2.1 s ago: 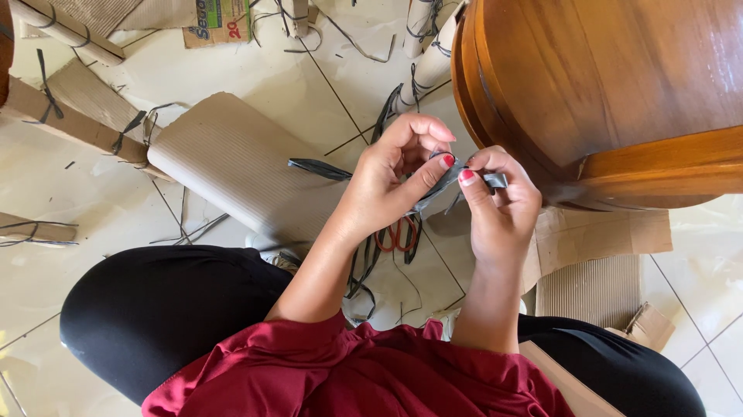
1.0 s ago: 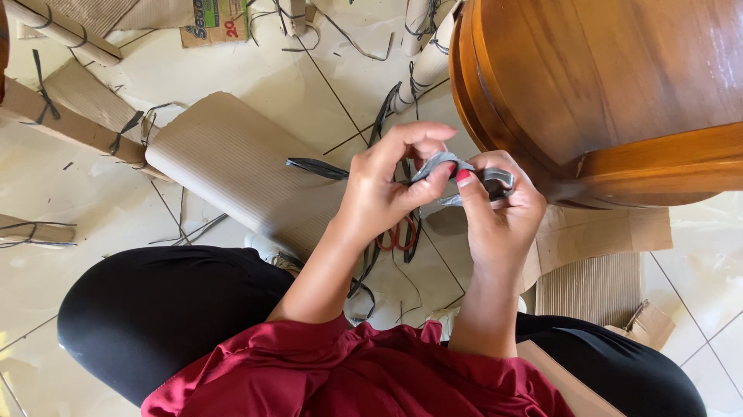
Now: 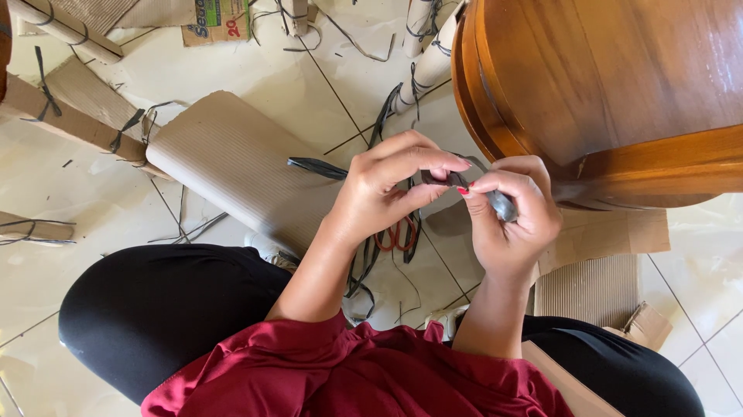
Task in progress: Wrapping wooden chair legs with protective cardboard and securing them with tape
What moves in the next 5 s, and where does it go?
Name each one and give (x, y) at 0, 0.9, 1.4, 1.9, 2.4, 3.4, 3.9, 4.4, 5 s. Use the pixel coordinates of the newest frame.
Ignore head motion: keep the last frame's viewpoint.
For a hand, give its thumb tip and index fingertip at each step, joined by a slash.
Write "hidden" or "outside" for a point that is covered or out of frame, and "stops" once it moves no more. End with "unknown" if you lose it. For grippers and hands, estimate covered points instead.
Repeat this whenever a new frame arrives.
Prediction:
gray plastic raffia strip: (467, 182) (476, 179) (477, 196) (478, 199) (478, 206) (479, 192) stops
left hand: (455, 182)/(462, 166) (455, 184)/(457, 172) (460, 208)/(476, 177) (463, 203)/(471, 189) (468, 205)/(471, 181) (450, 181)/(452, 143) (464, 199)/(456, 147) (456, 184)/(455, 138) (461, 193)/(470, 162)
right hand: (466, 172)/(472, 190) (476, 167)/(484, 186) (478, 164)/(488, 187) (467, 173)/(480, 198) (467, 179)/(471, 198) (488, 181)/(505, 157) (490, 178)/(517, 167) (477, 186)/(521, 169) (477, 186)/(521, 177)

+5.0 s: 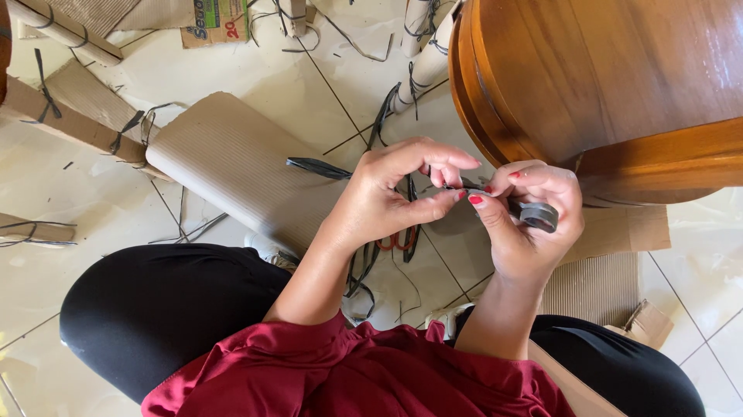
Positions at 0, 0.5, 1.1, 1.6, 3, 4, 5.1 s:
gray plastic raffia strip: (478, 191) (482, 194) (479, 187) (474, 181) (463, 177) (470, 176) (470, 177)
left hand: (462, 193)/(471, 162) (460, 192)/(467, 190) (464, 201)/(460, 193) (459, 198)/(461, 151) (442, 170)/(445, 126) (450, 176)/(467, 141) (451, 175)/(452, 111)
right hand: (478, 185)/(523, 177) (471, 186)/(507, 184) (479, 173)/(494, 187) (480, 173)/(492, 186) (462, 183)/(471, 174) (464, 174)/(473, 172) (472, 175)/(471, 180)

